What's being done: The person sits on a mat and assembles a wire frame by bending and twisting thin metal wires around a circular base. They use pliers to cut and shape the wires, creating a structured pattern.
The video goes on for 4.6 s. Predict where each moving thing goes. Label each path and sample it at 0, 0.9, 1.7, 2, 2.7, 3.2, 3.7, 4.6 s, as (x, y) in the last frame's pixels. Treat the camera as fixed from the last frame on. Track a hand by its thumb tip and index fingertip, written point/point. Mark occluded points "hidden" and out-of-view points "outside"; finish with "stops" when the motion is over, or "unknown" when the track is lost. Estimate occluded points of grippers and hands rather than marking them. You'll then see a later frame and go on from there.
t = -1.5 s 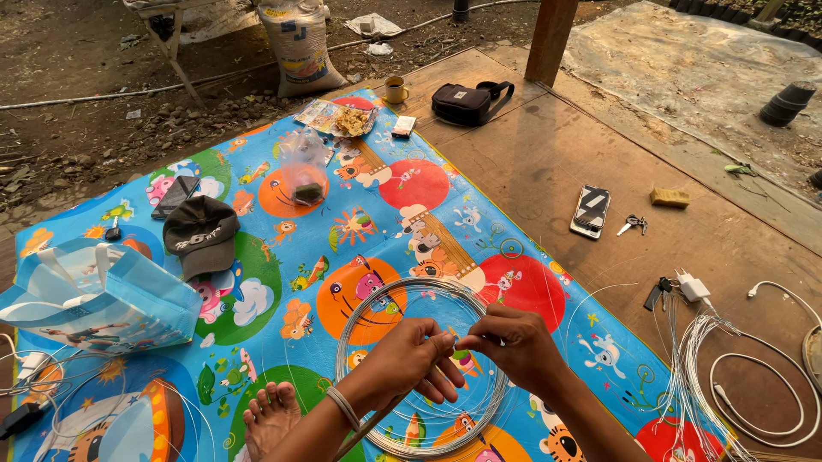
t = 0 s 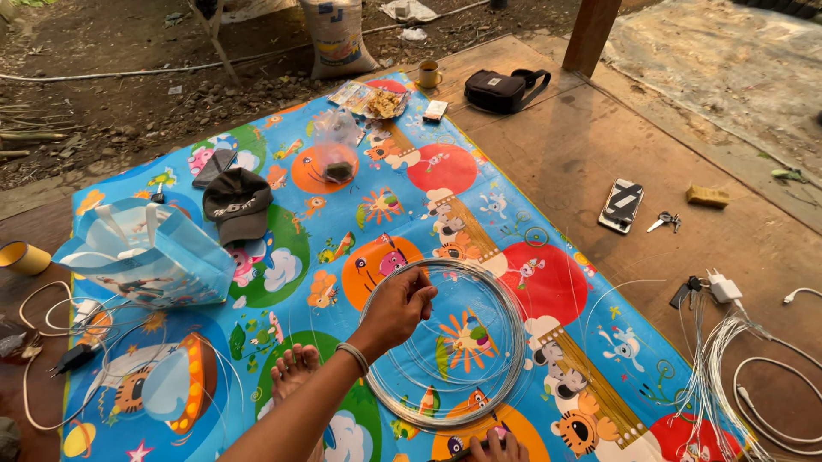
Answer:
thin wooden stick: hidden (313, 373) (318, 379) (315, 387) (179, 455) (192, 438) (206, 420) (188, 426)
black-handled pliers: (462, 454) (473, 389) (478, 393) (478, 396) outside stops
left hand: (433, 289)/(428, 300) (460, 355)/(453, 352) (466, 362)/(457, 359) (463, 361)/(453, 359) (318, 339)/(309, 342) (280, 351)/(278, 348) (356, 333)/(352, 331) (362, 388)/(358, 385)
right hand: (472, 429)/(481, 422) (475, 405)/(473, 388) (476, 406)/(476, 394) (477, 406)/(480, 404) outside/(459, 456) (470, 421)/(482, 407) (503, 372)/(523, 371) (526, 361)/(530, 362)

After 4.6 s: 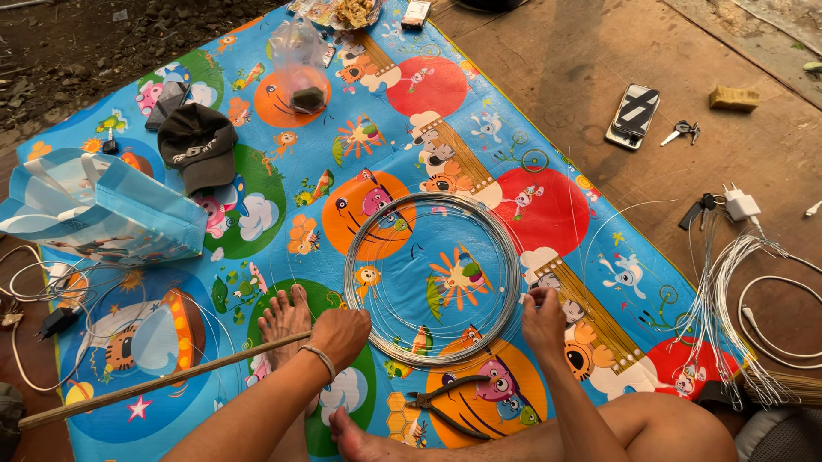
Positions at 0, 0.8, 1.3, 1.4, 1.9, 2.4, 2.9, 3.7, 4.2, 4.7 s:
thin wooden stick: (177, 377) (178, 372) (179, 368) (180, 369) (176, 388) (171, 409) (184, 391) (235, 343) (304, 241) (289, 267)
thin wire strand: hidden hidden (434, 329) (434, 329) (434, 329) (434, 329) (434, 329) (378, 263) (497, 191) (474, 136)
left hand: (355, 330)/(351, 327) (383, 273)/(381, 265) (339, 283)/(331, 276) (343, 284)/(334, 279) (357, 275)/(338, 254) (351, 278)/(349, 272) (339, 307)/(335, 308) (358, 254)/(356, 232) (446, 193)/(468, 187) (458, 217)/(438, 159)
right hand: (526, 295)/(530, 295) (542, 301)/(537, 297) (490, 289)/(508, 295) (485, 284)/(501, 290) (527, 279)/(525, 272) (534, 290)/(530, 287) (454, 313)/(460, 299) (367, 257)/(373, 263) (522, 192)/(544, 150) (497, 127)/(476, 111)

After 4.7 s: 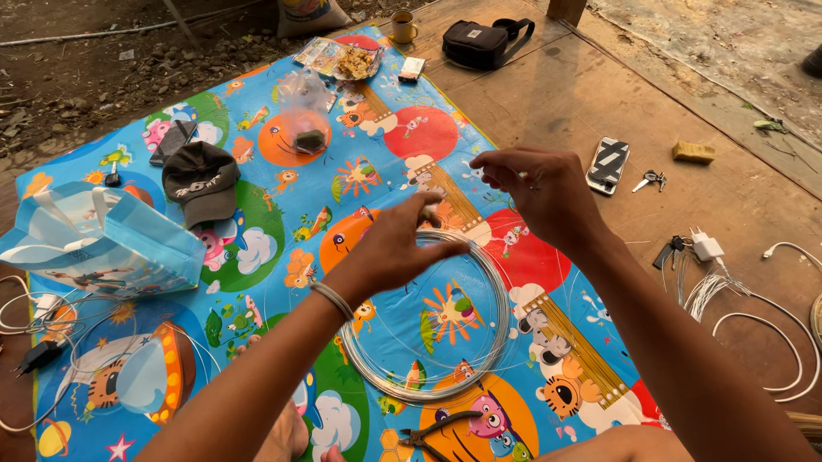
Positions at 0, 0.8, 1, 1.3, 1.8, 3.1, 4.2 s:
thin wooden stick: (306, 292) (282, 324) (277, 331) (285, 353) (296, 381) (318, 364) (472, 352)
thin wire strand: (473, 180) (487, 216) (482, 240) (473, 248) (500, 301) (528, 303) (482, 311)
left hand: (460, 249)/(441, 198) (419, 246)/(425, 247) (417, 240)/(419, 236) (387, 236)/(377, 200) (440, 358)/(437, 345) (439, 335)/(444, 338) (476, 268)/(484, 275)
right hand: (494, 172)/(476, 159) (524, 207)/(516, 207) (532, 236)/(520, 233) (535, 259)/(529, 262) (541, 274)/(534, 276) (631, 253)/(586, 256) (510, 326)/(497, 317)

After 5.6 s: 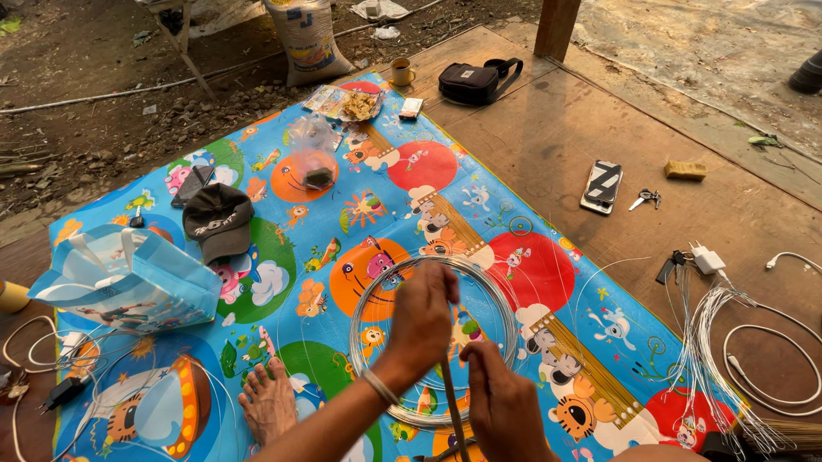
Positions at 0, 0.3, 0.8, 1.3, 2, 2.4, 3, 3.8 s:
thin wooden stick: (450, 391) (397, 338) (386, 346) (384, 351) (374, 367) (395, 400) (391, 412) (406, 413)
thin wire strand: (460, 340) (400, 336) (388, 345) (386, 350) (376, 366) (431, 342) (463, 298) (474, 291)
left hand: (433, 261)/(449, 287) (302, 225)/(324, 231) (255, 228)/(272, 236) (251, 231)/(267, 240) (293, 199)/(303, 214) (446, 261)/(444, 280) (462, 283)/(470, 302) (465, 288)/(477, 321)
right hand: (471, 359)/(468, 355) (476, 420)/(472, 413) (491, 446)/(490, 439) (499, 443)/(493, 441) outside (449, 359)/(446, 356) (478, 301)/(473, 288) (488, 289)/(484, 281)

